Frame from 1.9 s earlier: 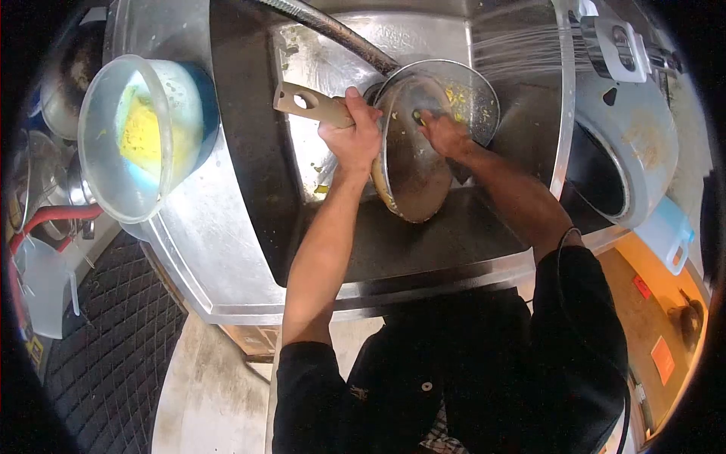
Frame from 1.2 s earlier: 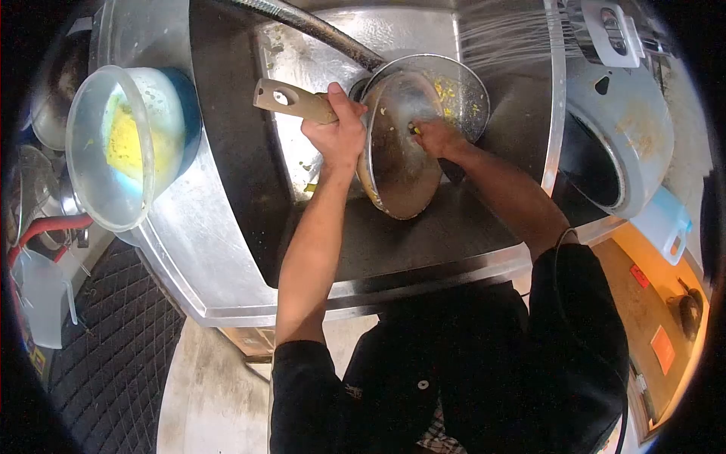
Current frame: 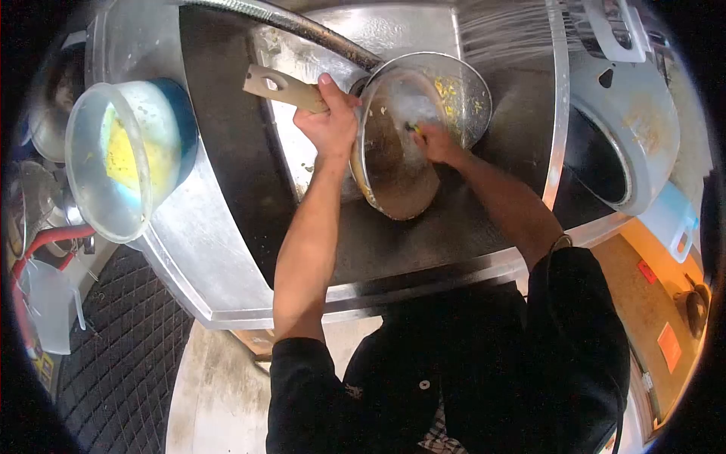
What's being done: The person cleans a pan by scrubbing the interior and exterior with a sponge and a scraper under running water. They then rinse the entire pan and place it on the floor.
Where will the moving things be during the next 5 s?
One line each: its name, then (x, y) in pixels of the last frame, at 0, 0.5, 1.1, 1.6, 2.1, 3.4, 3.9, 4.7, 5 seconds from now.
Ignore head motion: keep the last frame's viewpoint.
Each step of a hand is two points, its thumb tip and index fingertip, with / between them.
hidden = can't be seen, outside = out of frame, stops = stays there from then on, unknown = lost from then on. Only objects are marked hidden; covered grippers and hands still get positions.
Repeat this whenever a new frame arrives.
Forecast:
frying pan with beige handle: (395, 142) (397, 141) (399, 143) (399, 141) (402, 140) (408, 140) (410, 140) (411, 151) (383, 194)
scraper with yellow and black handle: (431, 148) (427, 137) (422, 146) (427, 153) (431, 146) (399, 192) (410, 169) (448, 151) (455, 146)
left hand: (329, 75)/(348, 95) (334, 71)/(351, 95) (331, 73)/(349, 95) (328, 75)/(348, 97) (322, 75)/(340, 99) (314, 68)/(324, 90) (306, 75)/(318, 95) (315, 68)/(338, 96) (261, 17)/(273, 56)
right hand: (408, 127)/(415, 120) (402, 119)/(407, 115) (402, 129)/(409, 127) (407, 132)/(412, 127) (409, 132)/(414, 132) (383, 183)/(384, 170) (386, 155)/(388, 146) (437, 159)/(441, 153) (402, 193)/(408, 181)

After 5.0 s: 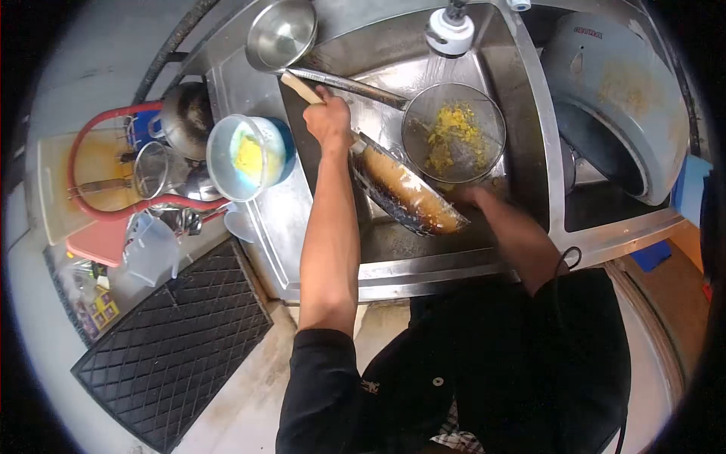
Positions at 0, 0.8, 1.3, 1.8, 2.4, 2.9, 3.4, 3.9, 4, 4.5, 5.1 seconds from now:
frying pan with beige handle: (406, 188) (428, 141) (425, 127) (424, 124) (478, 98) (441, 128) (420, 145) (426, 137) (424, 138) (430, 149) (423, 145)
scraper with yellow and black handle: (482, 162) (491, 138) (453, 137) (502, 157) (621, 145) (522, 120) (424, 161) (413, 151) (427, 140) (428, 151) (404, 155)
left hand: (322, 89)/(334, 108) (314, 114)/(336, 137) (301, 152)/(333, 169) (328, 203)/(354, 204) (416, 184)/(416, 193) (416, 179)/(422, 200) (409, 209)/(411, 223) (404, 203)/(401, 223) stops
right hand: (443, 203)/(452, 197) (483, 152)/(493, 135) (444, 132)/(454, 116) (479, 161)/(475, 152) (571, 129)/(572, 118) (517, 123)/(534, 115) (428, 136)/(437, 123) (414, 121)/(421, 113) (412, 122)/(418, 112) (419, 128)/(426, 122) (391, 127)/(397, 122)

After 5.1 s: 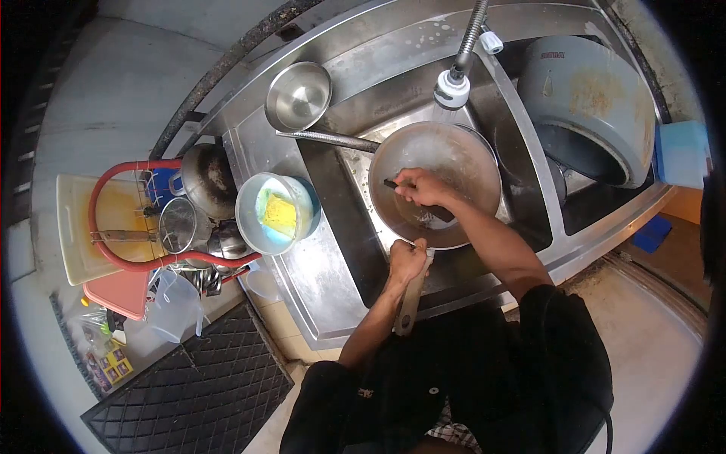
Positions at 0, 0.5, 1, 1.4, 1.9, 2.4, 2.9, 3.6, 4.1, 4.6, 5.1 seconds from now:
frying pan with beige handle: (434, 186) (432, 188) (445, 191) (441, 194) (430, 198) (427, 230) (408, 242) (371, 241) (442, 172) (455, 172) (468, 179)
scraper with yellow and black handle: (420, 197) (417, 201) (422, 173) (424, 170) (423, 194) (499, 224) (481, 229) (459, 234) stops
left hand: (424, 240)/(426, 260) (419, 239)/(421, 260) (427, 241)/(424, 261) (423, 241)/(420, 258) (416, 235)/(413, 251) (404, 264)/(399, 272) (409, 310)/(414, 302) (413, 313)/(417, 293) (432, 280)/(443, 261) (437, 256)/(447, 244) (454, 228)/(451, 224)
right hand: (403, 175)/(407, 171) (394, 193)/(396, 188) (416, 155)/(422, 155) (406, 158)/(411, 155) (409, 180)/(413, 172) (481, 214)/(480, 217) (493, 174)/(491, 158) (383, 114)/(380, 120) (506, 137)/(491, 146) (460, 128)/(467, 110) (438, 145)/(433, 135)

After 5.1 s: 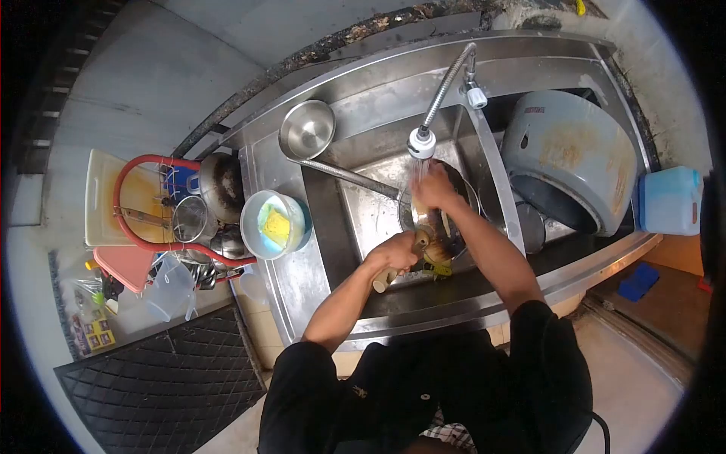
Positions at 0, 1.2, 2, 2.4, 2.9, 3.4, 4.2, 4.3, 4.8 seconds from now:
frying pan with beige handle: (437, 218) (344, 265) (366, 259) (365, 257) (367, 256) (369, 260) (358, 267) (356, 268) (353, 273)
scraper with yellow and black handle: (436, 268) (417, 261) (393, 256) (388, 244) (390, 236) (390, 265) (400, 253) (396, 250) hidden
left hand: (417, 257)/(416, 254) (355, 318)/(350, 313) (374, 315)/(371, 307) (367, 321)/(367, 308) (368, 319)/(366, 306) (367, 319)/(368, 308) (401, 320)/(380, 305) (401, 318)/(380, 304) (395, 319)/(382, 307)
right hand: (416, 186)/(414, 178) (422, 271)/(422, 265) (376, 246)/(376, 238) (371, 238)/(371, 234) (371, 231)/(370, 229) (382, 273)/(378, 260) (389, 254)/(388, 250) (387, 254)/(389, 250) (386, 264)/(386, 263)

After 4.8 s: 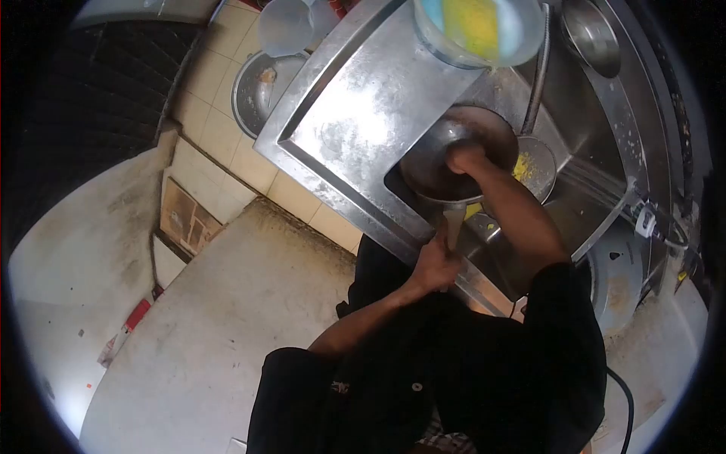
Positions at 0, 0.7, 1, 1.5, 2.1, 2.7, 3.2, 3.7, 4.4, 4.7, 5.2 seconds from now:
frying pan with beige handle: (456, 154) (455, 155) (458, 155) (468, 151) (514, 168) (503, 169) (500, 178) (524, 176) (550, 210) (556, 226) (516, 189)
scraper with yellow and black handle: hidden hidden hidden (511, 170) (504, 174) (517, 174) (519, 150) (502, 208) (573, 254) (565, 289) (566, 231)
left hand: (456, 255)/(442, 219) (456, 253)/(440, 218) (461, 256)/(447, 220) (468, 249)/(466, 238) (457, 238)/(451, 233) (437, 257)/(436, 258) (446, 256)/(450, 257) (464, 254)/(463, 256) (548, 264)/(541, 272) (517, 304)/(513, 309) (417, 273)/(406, 261)
right hand: (457, 165)/(454, 163) (458, 160)/(456, 156) (461, 168)/(459, 169) (510, 163)/(513, 143) (518, 202)/(520, 181) (538, 165)/(534, 156) (533, 167)/(532, 152) (516, 231)/(521, 210) (575, 280)/(587, 265) (570, 307)/(578, 287) (576, 251)/(581, 236)

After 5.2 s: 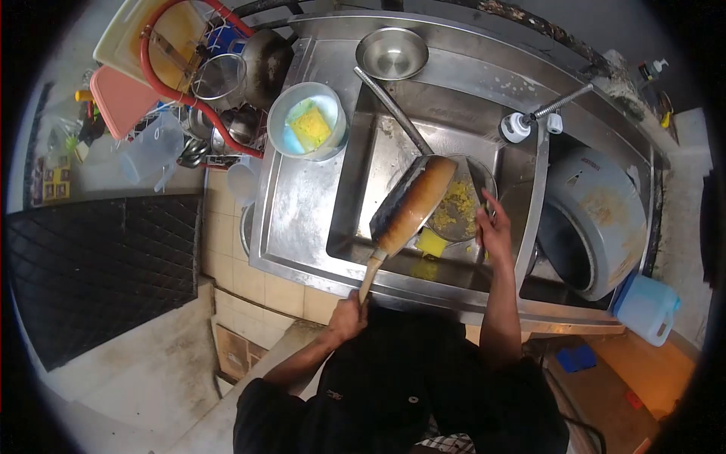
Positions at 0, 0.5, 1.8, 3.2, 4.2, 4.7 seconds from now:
frying pan with beige handle: (413, 204) (393, 200) (481, 180) (419, 170) (356, 218) (365, 223)
scraper with yellow and black handle: (481, 202) (452, 234) (326, 109) stops
soapy yellow and green sponge: (310, 126) (310, 126) (310, 126) (310, 126) (300, 129) (294, 131)
left hand: (368, 302)/(359, 298) (341, 294)/(332, 292) (381, 231)/(378, 220) (401, 214)/(396, 209) (361, 216)/(362, 226) (352, 231)/(358, 233)
right hand: (481, 209)/(483, 194) (457, 256)/(456, 231) (547, 181)/(528, 182) (474, 166)/(467, 161) (301, 138)/(300, 136) (292, 132)/(291, 124)

